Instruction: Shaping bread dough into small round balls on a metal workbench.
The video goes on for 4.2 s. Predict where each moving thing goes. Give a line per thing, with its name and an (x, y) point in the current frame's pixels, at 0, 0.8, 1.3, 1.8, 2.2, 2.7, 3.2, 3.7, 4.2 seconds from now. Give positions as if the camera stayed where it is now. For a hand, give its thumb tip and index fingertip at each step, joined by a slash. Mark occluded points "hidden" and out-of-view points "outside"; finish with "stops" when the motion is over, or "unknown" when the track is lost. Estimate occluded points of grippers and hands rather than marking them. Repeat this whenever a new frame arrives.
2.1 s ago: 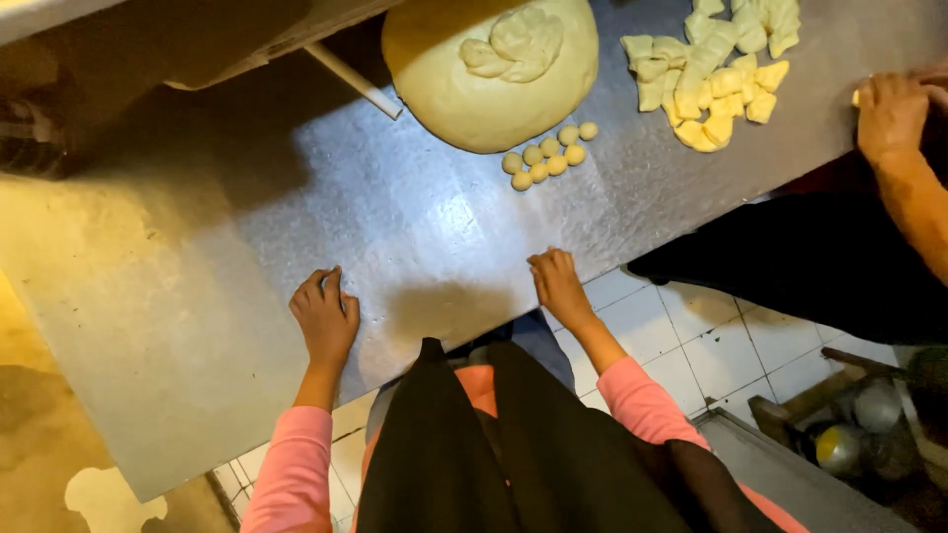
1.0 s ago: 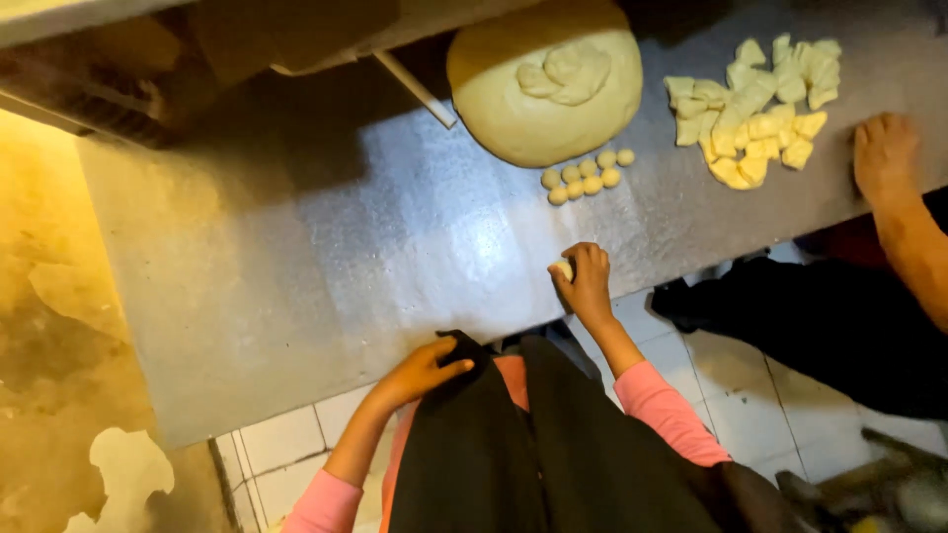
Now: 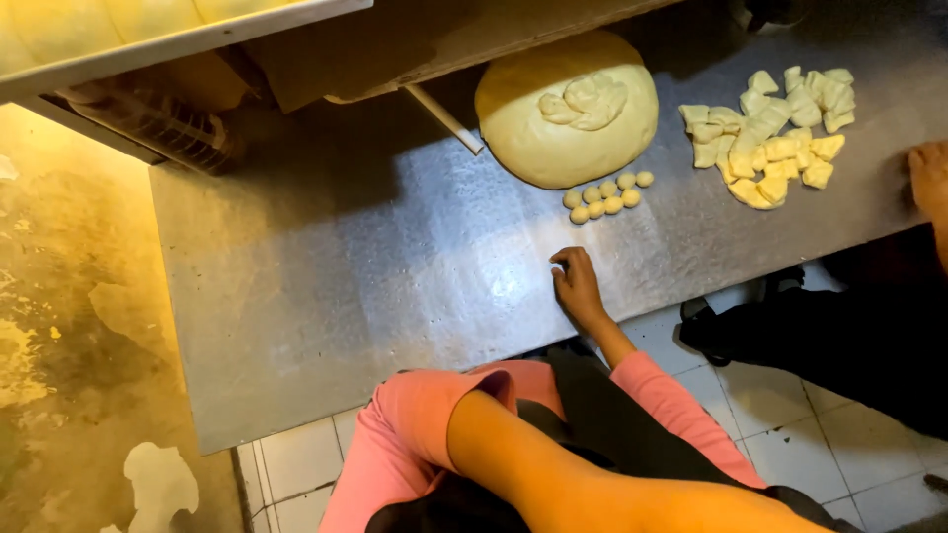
small dough ball: (558, 266) hidden hidden hidden hidden hidden (586, 281) (612, 258) (645, 197)
right hand: (558, 271)/(557, 262) (581, 302)/(575, 297) (574, 310)/(568, 304) (573, 306)/(564, 294) (553, 315)/(544, 300) (566, 291)/(559, 280) (568, 292)/(592, 258) (608, 265)/(614, 251) (638, 214)/(663, 175)

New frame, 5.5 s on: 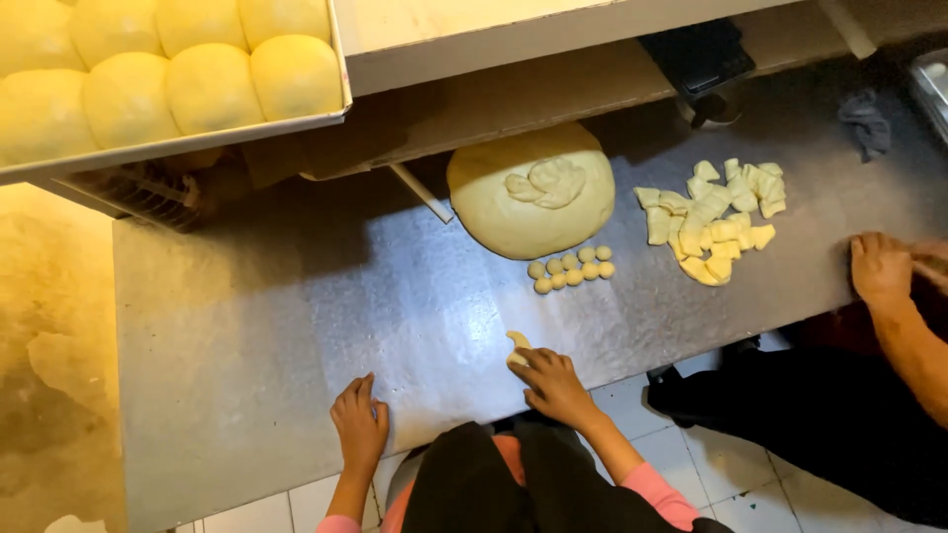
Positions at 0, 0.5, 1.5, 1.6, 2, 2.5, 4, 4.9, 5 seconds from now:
right hand: (528, 386)/(514, 362) (518, 381)/(512, 374) (514, 383)/(506, 374) (538, 377)/(529, 368) (512, 382)/(502, 373) (513, 382)/(505, 374) (533, 373)/(526, 361) (534, 362)/(530, 350) (537, 378)/(531, 367)

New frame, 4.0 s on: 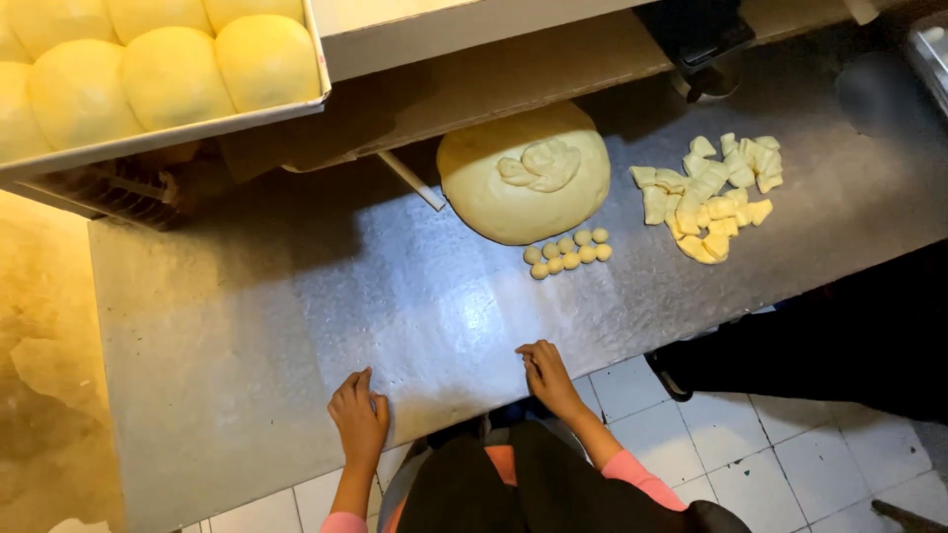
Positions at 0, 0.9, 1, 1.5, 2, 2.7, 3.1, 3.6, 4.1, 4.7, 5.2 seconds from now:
small piece of dough: hidden hidden hidden hidden (546, 345) (518, 272) (518, 258) stops
small piece of dough: (643, 176) (643, 176) (643, 176) (643, 176) (643, 176) (643, 176) (643, 176) (637, 177) (658, 166) (534, 326) hidden
right hand: (530, 361)/(523, 349) (531, 349)/(527, 337) (535, 365)/(528, 355) (540, 356)/(534, 344) (536, 361)/(550, 325) (517, 284)/(522, 260) (522, 269)/(523, 243) (636, 194)/(644, 171) (665, 181)/(663, 174) (552, 303)/(552, 290) (539, 316)/(533, 310)

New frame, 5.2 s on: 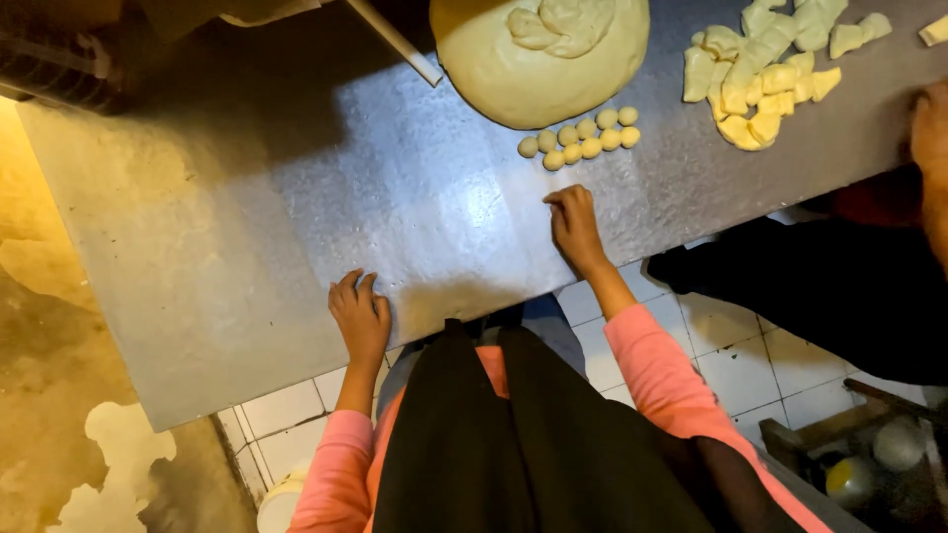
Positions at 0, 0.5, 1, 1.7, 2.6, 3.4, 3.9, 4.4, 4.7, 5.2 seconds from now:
right hand: (547, 215)/(542, 208) (554, 219)/(554, 213) (556, 215)/(553, 205) (531, 263)/(528, 255) (525, 228)/(523, 215) (569, 236)/(564, 227) (576, 231)/(574, 223) (539, 280)/(558, 244) (552, 272)/(559, 256) (526, 275)/(524, 264)

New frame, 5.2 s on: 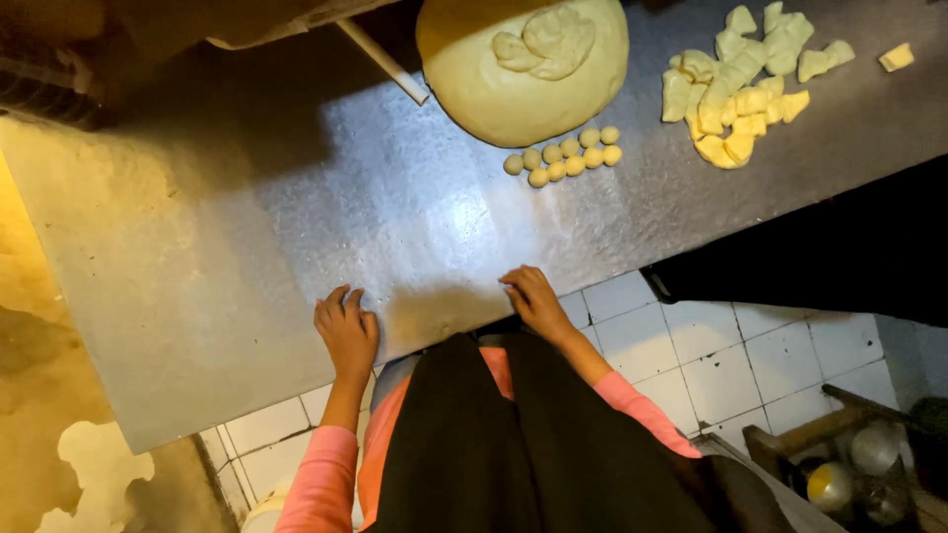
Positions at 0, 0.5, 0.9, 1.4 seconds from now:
right hand: (511, 286)/(508, 276) (508, 271)/(504, 260) (508, 263)/(505, 250) (499, 267)/(496, 255)

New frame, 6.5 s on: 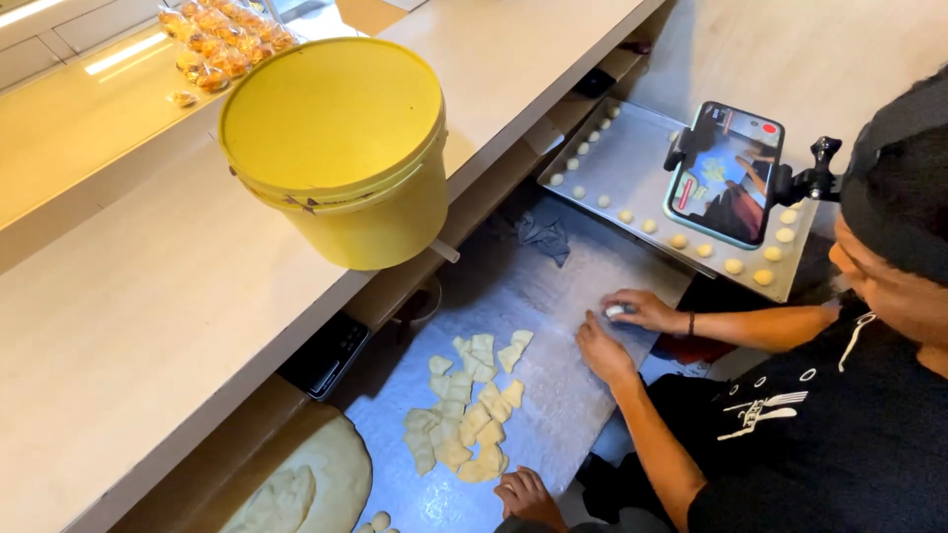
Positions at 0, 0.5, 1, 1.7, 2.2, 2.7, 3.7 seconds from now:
right hand: (501, 499)/(498, 488) (500, 489)/(498, 480) (511, 493)/(502, 477) outside outside outside outside

